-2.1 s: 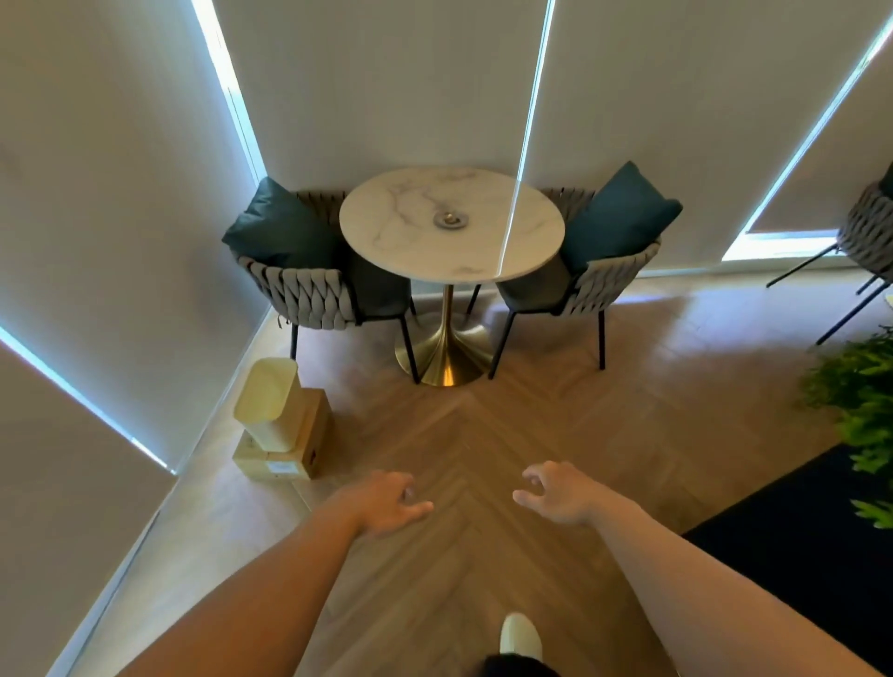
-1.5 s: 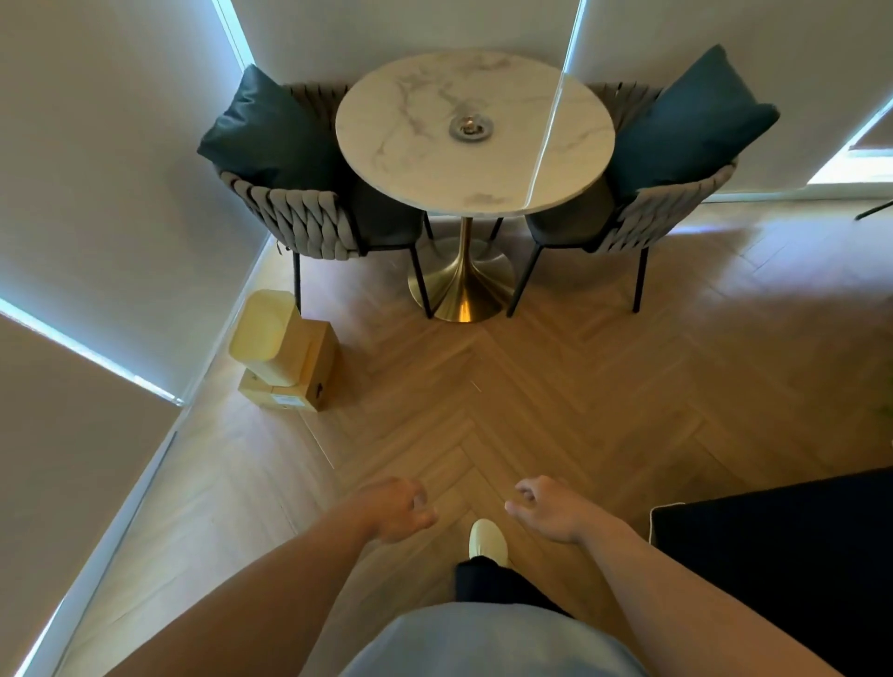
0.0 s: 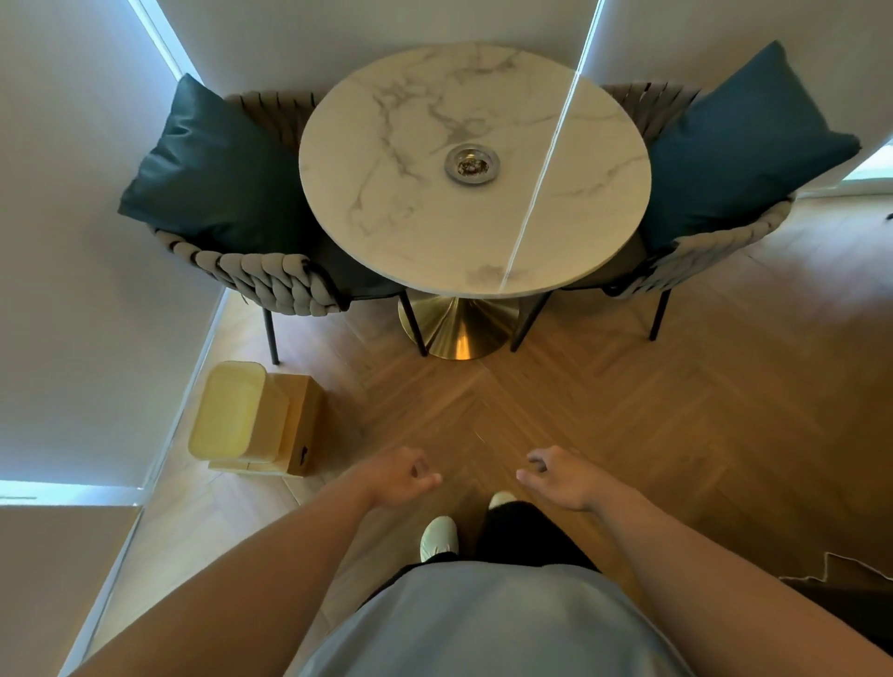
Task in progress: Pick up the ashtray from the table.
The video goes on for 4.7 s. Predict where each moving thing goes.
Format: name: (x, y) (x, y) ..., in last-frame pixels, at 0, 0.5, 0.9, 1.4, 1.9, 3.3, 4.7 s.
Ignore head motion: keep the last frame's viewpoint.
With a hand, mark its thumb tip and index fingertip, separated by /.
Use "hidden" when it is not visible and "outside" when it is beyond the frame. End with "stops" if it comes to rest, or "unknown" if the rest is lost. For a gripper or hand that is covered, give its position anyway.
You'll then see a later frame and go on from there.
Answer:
left hand: (441, 476)/(428, 471) (458, 378)/(446, 382) (483, 303)/(469, 312) (473, 242)/(460, 253) (454, 191)/(444, 199) (466, 184)/(449, 144) (470, 177)/(452, 145)
right hand: (516, 469)/(527, 451) (527, 366)/(533, 362) (537, 292)/(542, 292) (519, 240)/(525, 244) (500, 193)/(510, 199) (486, 182)/(492, 146) (483, 176)/(488, 138)

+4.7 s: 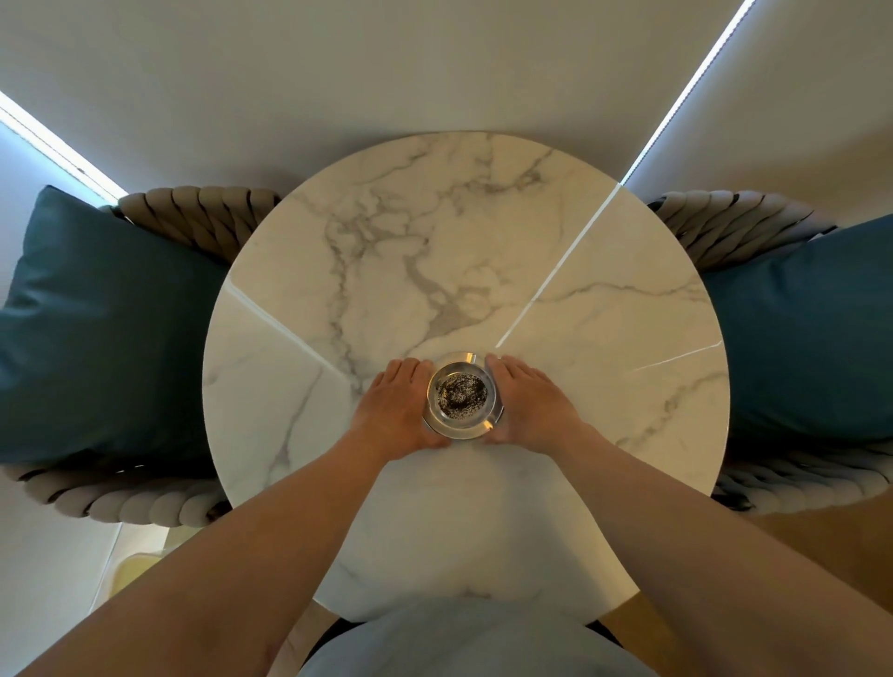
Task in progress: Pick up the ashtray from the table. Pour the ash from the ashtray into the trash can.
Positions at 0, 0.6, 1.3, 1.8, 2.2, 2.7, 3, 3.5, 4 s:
round metal ashtray: (462, 396) (460, 450) (449, 518) (453, 615) outside outside outside outside outside
left hand: (452, 443)/(431, 368) (448, 502)/(429, 415) (431, 574)/(425, 483) outside/(419, 581) outside/(375, 670) outside outside outside outside
right hand: (474, 440)/(488, 353) (472, 499)/(491, 399) (453, 575)/(485, 469) outside/(478, 555) outside/(429, 632) outside outside outside outside

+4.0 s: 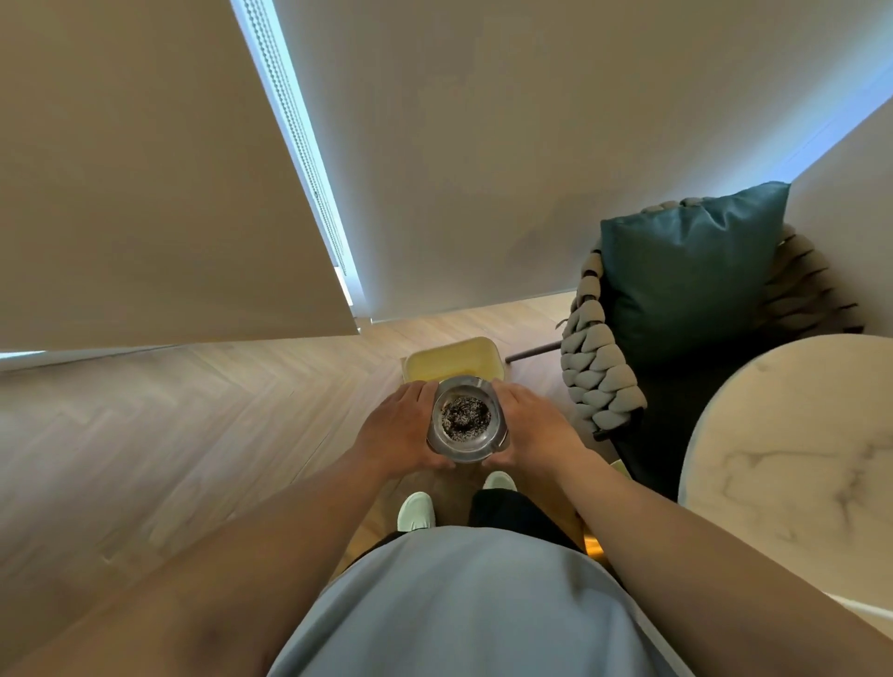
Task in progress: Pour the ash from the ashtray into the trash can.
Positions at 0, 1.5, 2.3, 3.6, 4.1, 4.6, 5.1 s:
round metal ashtray: (466, 417) (452, 378) (454, 370) (464, 354) (456, 361) stops
left hand: (460, 465)/(441, 388) (438, 400)/(441, 353) (433, 381)/(452, 340) (442, 406)/(415, 346) stops
right hand: (479, 461)/(487, 380) (465, 358)/(470, 369) (471, 361)/(472, 365) (482, 357)/(483, 359) (482, 374)/(476, 365) stops

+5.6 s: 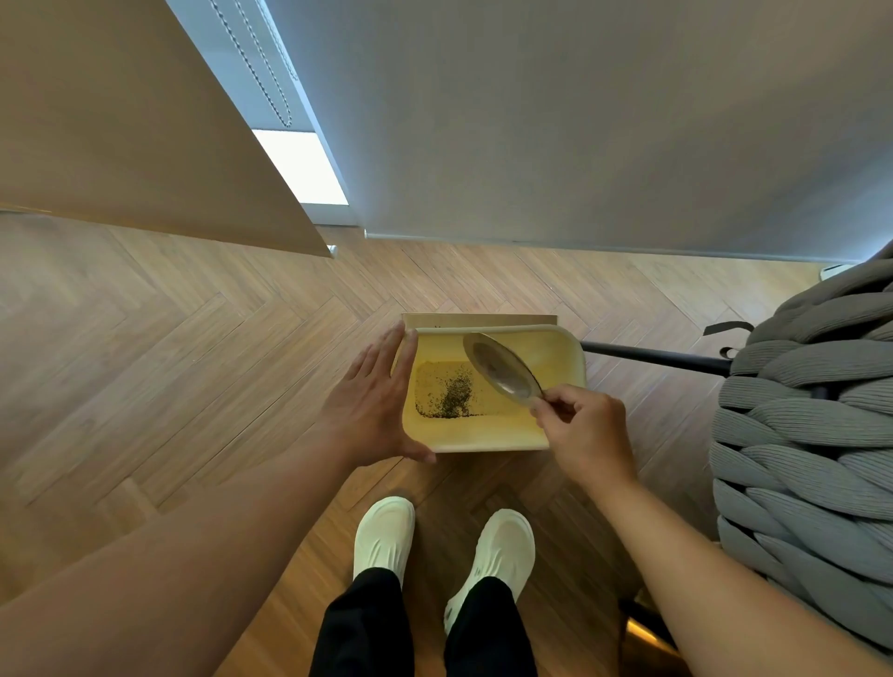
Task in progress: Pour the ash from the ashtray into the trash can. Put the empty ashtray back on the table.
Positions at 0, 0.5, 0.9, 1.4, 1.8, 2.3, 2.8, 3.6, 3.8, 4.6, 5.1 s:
round metal ashtray: (504, 370) (511, 373) (497, 379) (495, 390) (494, 381) (490, 405) (498, 439) hidden hidden hidden hidden
left hand: (441, 459)/(412, 325) (456, 420)/(429, 317) (472, 434)/(460, 325) (476, 445)/(463, 337) (478, 438)/(460, 334) (479, 470)/(461, 349) (470, 542)/(457, 361) unknown
right hand: (535, 403)/(532, 406) (543, 402)/(540, 407) (539, 402)/(535, 409) (534, 414)/(538, 382) (506, 444)/(532, 334) (504, 470)/(527, 372) (514, 548)/(553, 410) unknown

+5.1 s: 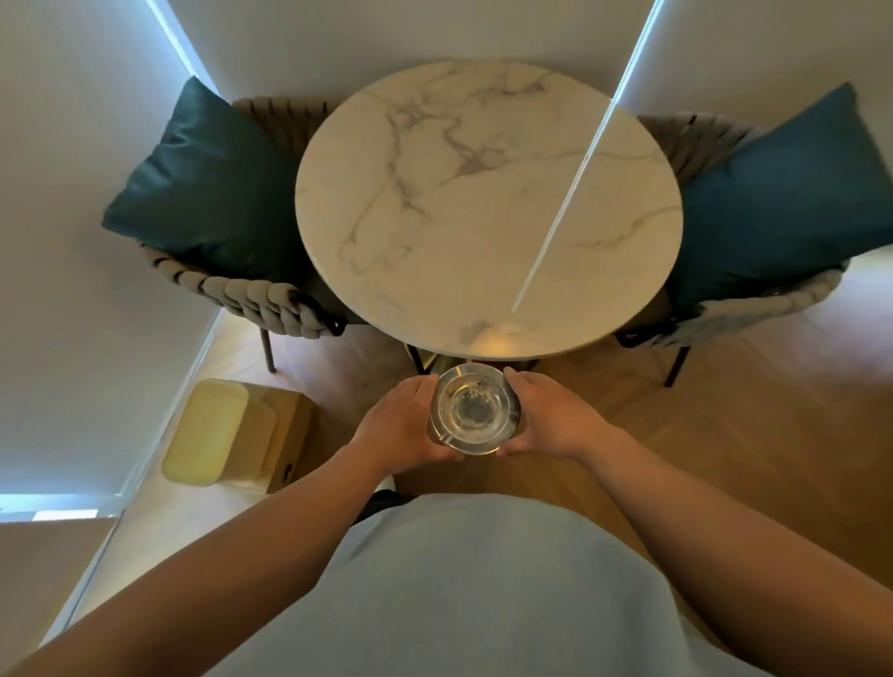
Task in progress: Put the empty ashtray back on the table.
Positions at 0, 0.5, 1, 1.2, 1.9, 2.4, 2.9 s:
round metal ashtray: (474, 409) (504, 378) (485, 276) (480, 243) (488, 192) stops
left hand: (466, 455)/(450, 380) (497, 424)/(485, 350) (478, 304)/(467, 256) (469, 270)/(460, 229) (479, 214)/(465, 181) (475, 216)/(462, 173) (475, 215)/(459, 176)
right hand: (492, 456)/(496, 389) (520, 424)/(530, 366) (497, 310)/(506, 265) (492, 275)/(504, 235) (497, 215)/(512, 176) stops

